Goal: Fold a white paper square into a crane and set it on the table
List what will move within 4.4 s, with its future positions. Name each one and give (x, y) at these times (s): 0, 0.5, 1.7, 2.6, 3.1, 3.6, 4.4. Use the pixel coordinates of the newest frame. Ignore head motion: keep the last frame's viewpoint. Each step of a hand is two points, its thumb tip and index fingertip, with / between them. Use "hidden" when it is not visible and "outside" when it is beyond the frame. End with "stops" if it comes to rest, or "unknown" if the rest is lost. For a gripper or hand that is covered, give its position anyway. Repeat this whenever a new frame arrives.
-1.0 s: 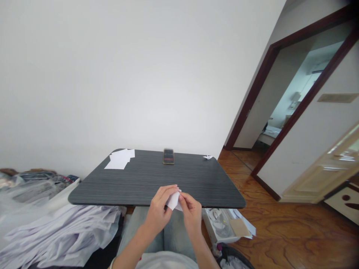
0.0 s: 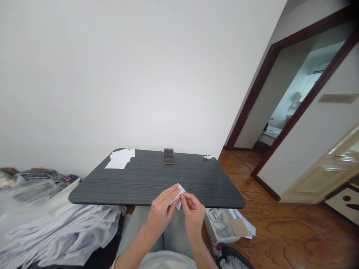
partly folded white paper crane: (178, 195) (180, 194) (176, 197) (171, 194) (172, 197) (172, 202) (171, 205)
left hand: (175, 200)/(182, 191) (174, 202)/(182, 194) (176, 197)/(179, 188) (166, 195)/(173, 183) (170, 199)/(176, 189) (169, 199)/(178, 194) (175, 200)/(181, 195)
right hand: (181, 196)/(180, 195) (183, 195)/(181, 194) (178, 195)/(175, 199) (175, 196)/(175, 189) (179, 198)/(175, 194) (180, 200)/(176, 200) (181, 198)/(178, 201)

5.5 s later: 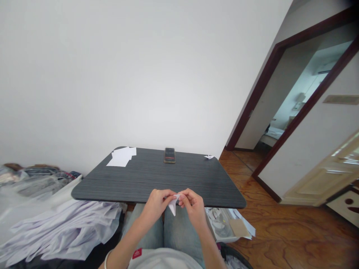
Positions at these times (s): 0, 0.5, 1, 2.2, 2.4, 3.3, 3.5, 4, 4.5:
partly folded white paper crane: (173, 203) (175, 201) (176, 196) (176, 197) (177, 197) (176, 193) stops
left hand: (176, 196)/(179, 200) (171, 196)/(179, 192) (170, 193)/(179, 189) (176, 193)/(178, 193) (177, 196)/(175, 198) (175, 192)/(173, 197) (175, 192)/(173, 199) (177, 197)/(174, 201) (173, 191)/(173, 196)

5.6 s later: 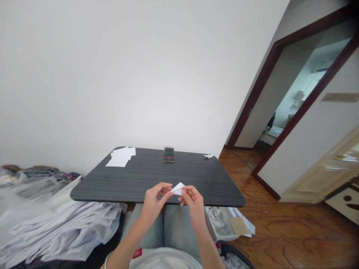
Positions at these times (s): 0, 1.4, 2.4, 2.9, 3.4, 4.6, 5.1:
partly folded white paper crane: (178, 189) (171, 196) stops
right hand: (182, 191)/(182, 190) (177, 195)/(177, 198) (176, 199)/(178, 197) (178, 200)/(180, 197) (178, 194)/(178, 192) (178, 193)/(176, 191) (180, 191)/(173, 187)

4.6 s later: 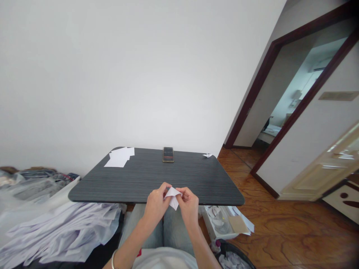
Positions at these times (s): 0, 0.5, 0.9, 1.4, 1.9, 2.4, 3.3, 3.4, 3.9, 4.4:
right hand: (177, 193)/(175, 191) (179, 190)/(172, 186) (174, 195)/(171, 186) (171, 196)/(171, 186) (170, 198)/(169, 191) (169, 201)/(169, 193) (175, 195)/(170, 190) (178, 193)/(170, 190) (175, 197)/(172, 190) (173, 197)/(173, 190)

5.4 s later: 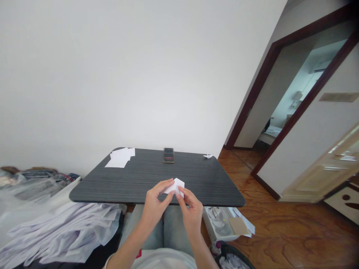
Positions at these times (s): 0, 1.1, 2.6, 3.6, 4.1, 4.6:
left hand: (173, 192)/(175, 182) (171, 195)/(176, 187) (169, 195)/(176, 193) (172, 193)/(174, 185) stops

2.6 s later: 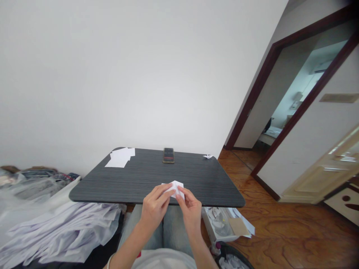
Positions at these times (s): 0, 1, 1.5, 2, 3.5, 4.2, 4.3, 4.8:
partly folded white paper crane: (176, 189) (176, 189) (175, 190) (176, 189) (174, 196) stops
left hand: (168, 195)/(176, 193) (171, 193)/(174, 185) (173, 193)/(176, 187) (173, 194)/(175, 187) (169, 192)/(173, 189) (173, 198)/(176, 183) (171, 200)/(175, 182) (172, 196)/(173, 182)

